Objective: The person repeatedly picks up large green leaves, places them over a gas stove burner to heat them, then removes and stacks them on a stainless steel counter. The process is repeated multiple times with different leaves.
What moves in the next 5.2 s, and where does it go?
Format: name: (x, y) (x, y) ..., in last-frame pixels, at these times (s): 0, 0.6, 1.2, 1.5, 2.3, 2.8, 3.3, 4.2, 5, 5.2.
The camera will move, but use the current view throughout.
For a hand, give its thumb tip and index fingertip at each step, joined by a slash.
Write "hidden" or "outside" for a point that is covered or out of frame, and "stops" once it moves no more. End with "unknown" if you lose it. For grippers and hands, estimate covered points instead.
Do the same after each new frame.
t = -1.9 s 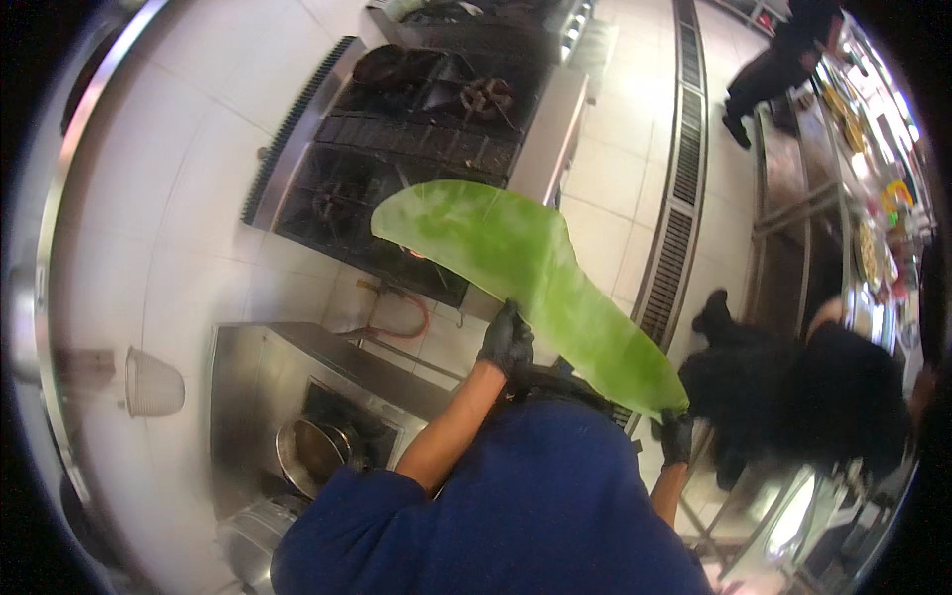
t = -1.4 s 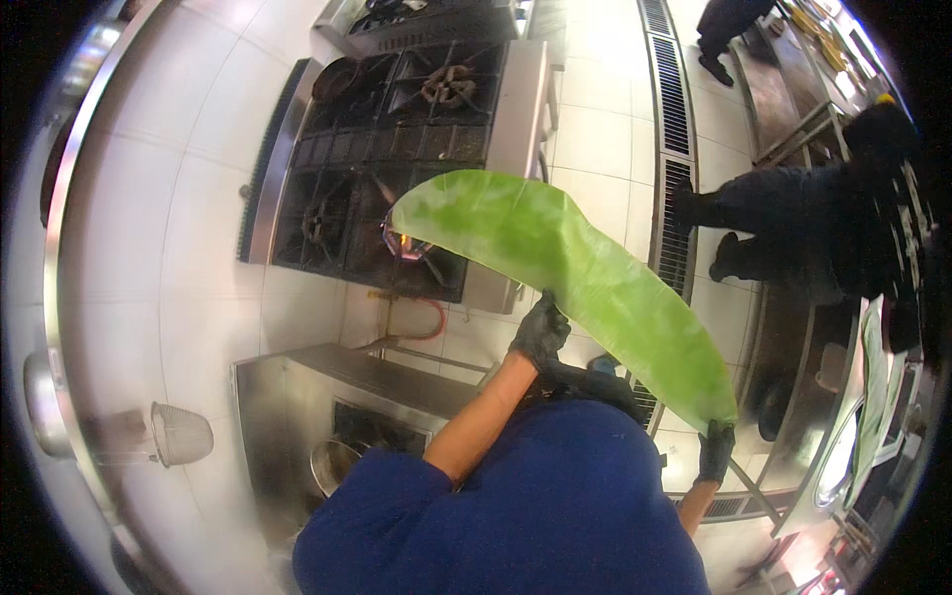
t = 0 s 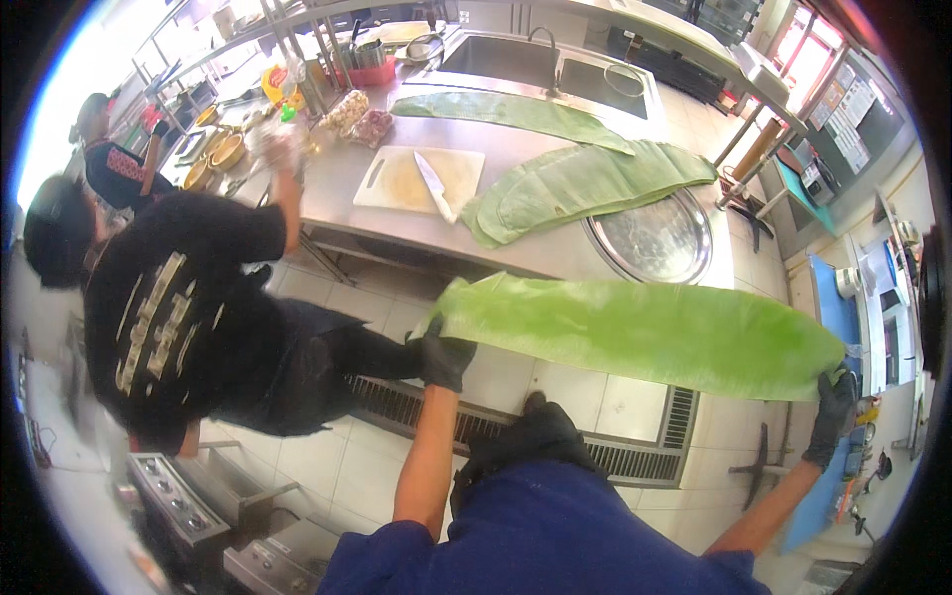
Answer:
long green banana leaf: (632, 327) (522, 149) (489, 104) (498, 115) (514, 113) stops
long green banana leaf: (580, 181) (580, 181) (580, 181) (580, 181) (580, 181) (610, 145) (627, 147) (646, 137) (553, 160) (448, 319)
left hand: (438, 315)/(458, 300) (368, 133)/(381, 126) (377, 95)/(386, 93) (396, 105)/(404, 107) (468, 175)/(471, 170) (513, 250)/(519, 220) (545, 236)/(546, 210) (557, 233)/(575, 246) (499, 251)/(502, 244) (438, 386)/(438, 367)
right hand: (824, 380)/(837, 363) (702, 197)/(698, 191) (644, 164)/(650, 159) (641, 169)/(647, 170) (627, 224)/(634, 233) (609, 222)/(610, 229) (601, 217)/(604, 223) (613, 214)/(611, 213) (558, 227)/(538, 247) (531, 244)/(516, 252)

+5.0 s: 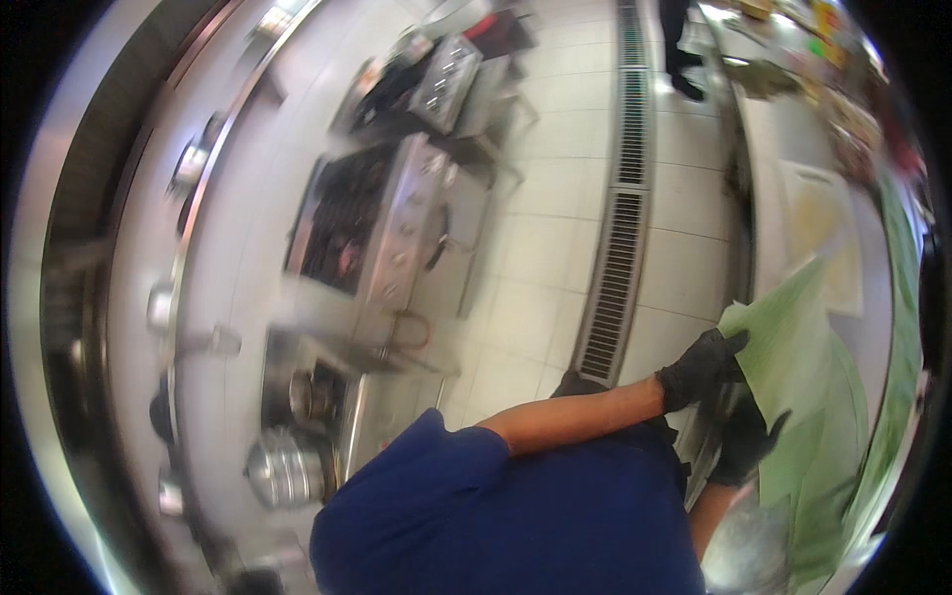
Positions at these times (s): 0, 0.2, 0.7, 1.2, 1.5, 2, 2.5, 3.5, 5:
long green banana leaf: (796, 372) (696, 270) (423, 294) (330, 317) (306, 300) (297, 256) (327, 258) (336, 254) (331, 251)
left hand: (742, 332)/(754, 338) (588, 278)/(612, 277) (330, 332)/(338, 321) (269, 341)/(277, 332) (244, 330)/(249, 334) (244, 284)/(250, 292) (286, 266)/(290, 273) (292, 265)/(296, 264) (284, 257)/(291, 253)
right hand: (779, 411)/(760, 387) (769, 380)/(764, 363) (604, 287)/(608, 260) (429, 274)/(427, 272) (391, 256)/(391, 255) (366, 258)/(366, 257) (376, 264)/(380, 266) (385, 262)/(388, 264) (391, 262)/(394, 262)

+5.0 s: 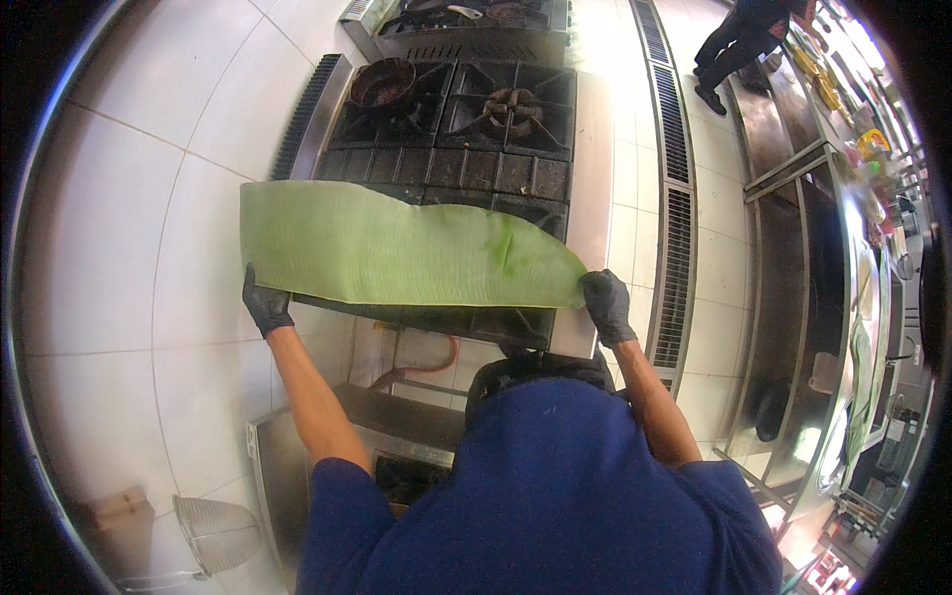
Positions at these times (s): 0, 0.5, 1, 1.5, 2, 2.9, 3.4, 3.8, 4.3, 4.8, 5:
long green banana leaf: (390, 250) (410, 258) (417, 261) (417, 229) (438, 246) (444, 248) (455, 251) (471, 254) (482, 256) (500, 262) (509, 264)
left hand: (252, 267)/(260, 253) (251, 267)/(255, 256) (264, 256)/(265, 245) (260, 255)/(262, 243) (268, 252)/(268, 243) (272, 255)/(267, 245) (271, 257)/(266, 245) (281, 260)/(273, 249) (301, 271)/(293, 278) (305, 274)/(298, 274) (390, 322)/(397, 325)
right hand: (588, 281)/(585, 281) (617, 290)/(615, 285) (619, 294)/(622, 287) (631, 287)/(631, 284) (632, 298)/(635, 290) (643, 302)/(644, 296) (647, 308)/(650, 301) (662, 315)/(665, 310) (678, 321)/(680, 317) (702, 332)/(702, 331) (702, 333)/(704, 330)

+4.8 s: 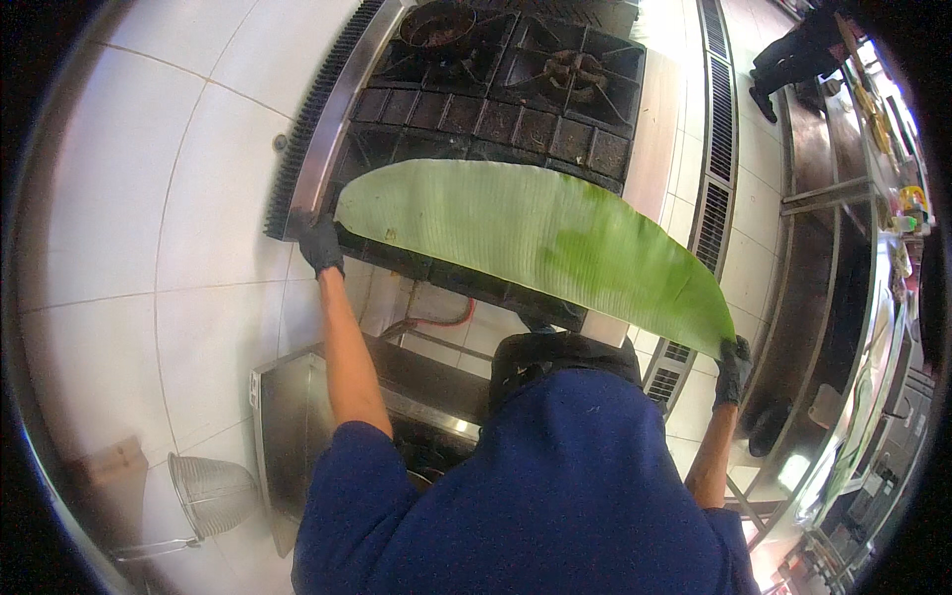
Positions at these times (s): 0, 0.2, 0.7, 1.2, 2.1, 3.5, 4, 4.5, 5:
long green banana leaf: (543, 231) (546, 231) (576, 239) (616, 253) (626, 258) (638, 264) (640, 263) (646, 272) (660, 272)
left hand: (329, 217)/(321, 215) (416, 277)/(423, 281) (622, 319)/(630, 319) (620, 310)/(625, 315) (611, 306)/(615, 310) (628, 306)/(628, 304) (634, 310)/(635, 309) (643, 313)/(647, 316) (661, 315)/(665, 318)
right hand: (727, 340)/(727, 339) (728, 341)/(729, 338) (748, 342)/(743, 334) (759, 346)/(753, 341) (751, 372)/(751, 370) (761, 374)/(760, 376) (762, 379)/(762, 381) (761, 382)/(760, 383) (762, 387)/(761, 389)

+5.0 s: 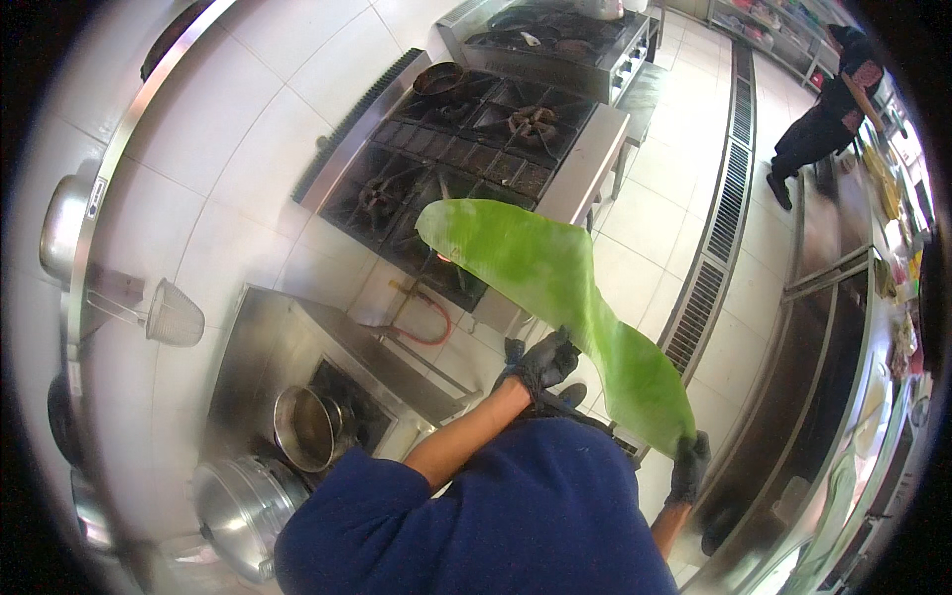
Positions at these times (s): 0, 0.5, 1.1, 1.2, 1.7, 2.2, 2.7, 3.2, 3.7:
long green banana leaf: (568, 286) (584, 286) (632, 279) (651, 291) (810, 388) (839, 447) (859, 456) (876, 460) (883, 462)
left hand: (565, 328)/(568, 331) (580, 326)/(585, 332) (630, 307)/(642, 310) (647, 304)/(655, 307) (745, 250)/(764, 269) (857, 294)/(861, 313) (905, 317)/(906, 330) (914, 358)/(913, 365) (917, 360)/(916, 367)
right hand: (685, 437)/(684, 440) (694, 445)/(691, 451) (722, 456)/(722, 455) (735, 460)/(741, 455) (792, 551)/(803, 553) outside (782, 585)/(785, 586) (803, 580)/(804, 583) (815, 570)/(816, 574)

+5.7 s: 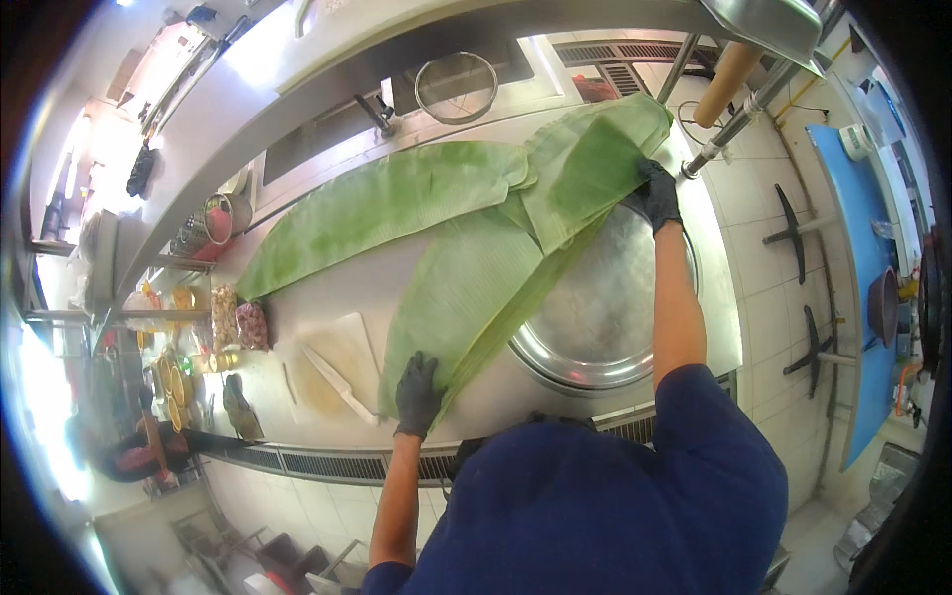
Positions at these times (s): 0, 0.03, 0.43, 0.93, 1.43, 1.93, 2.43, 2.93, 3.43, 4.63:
long green banana leaf: (513, 268) (514, 267) (506, 270) (450, 360) (428, 410) (416, 519) outside outside outside outside
left hand: (444, 387)/(433, 362) (444, 387)/(433, 363) (414, 383)/(417, 371) (325, 492)/(316, 483) (381, 507)/(393, 463) (489, 464)/(499, 451) outside outside outside outside
right hand: (635, 167)/(633, 160) (645, 162)/(637, 158) (619, 192)/(632, 168) (589, 287)/(591, 271) (539, 337)/(539, 333) (475, 504)/(466, 491) outside outside outside outside

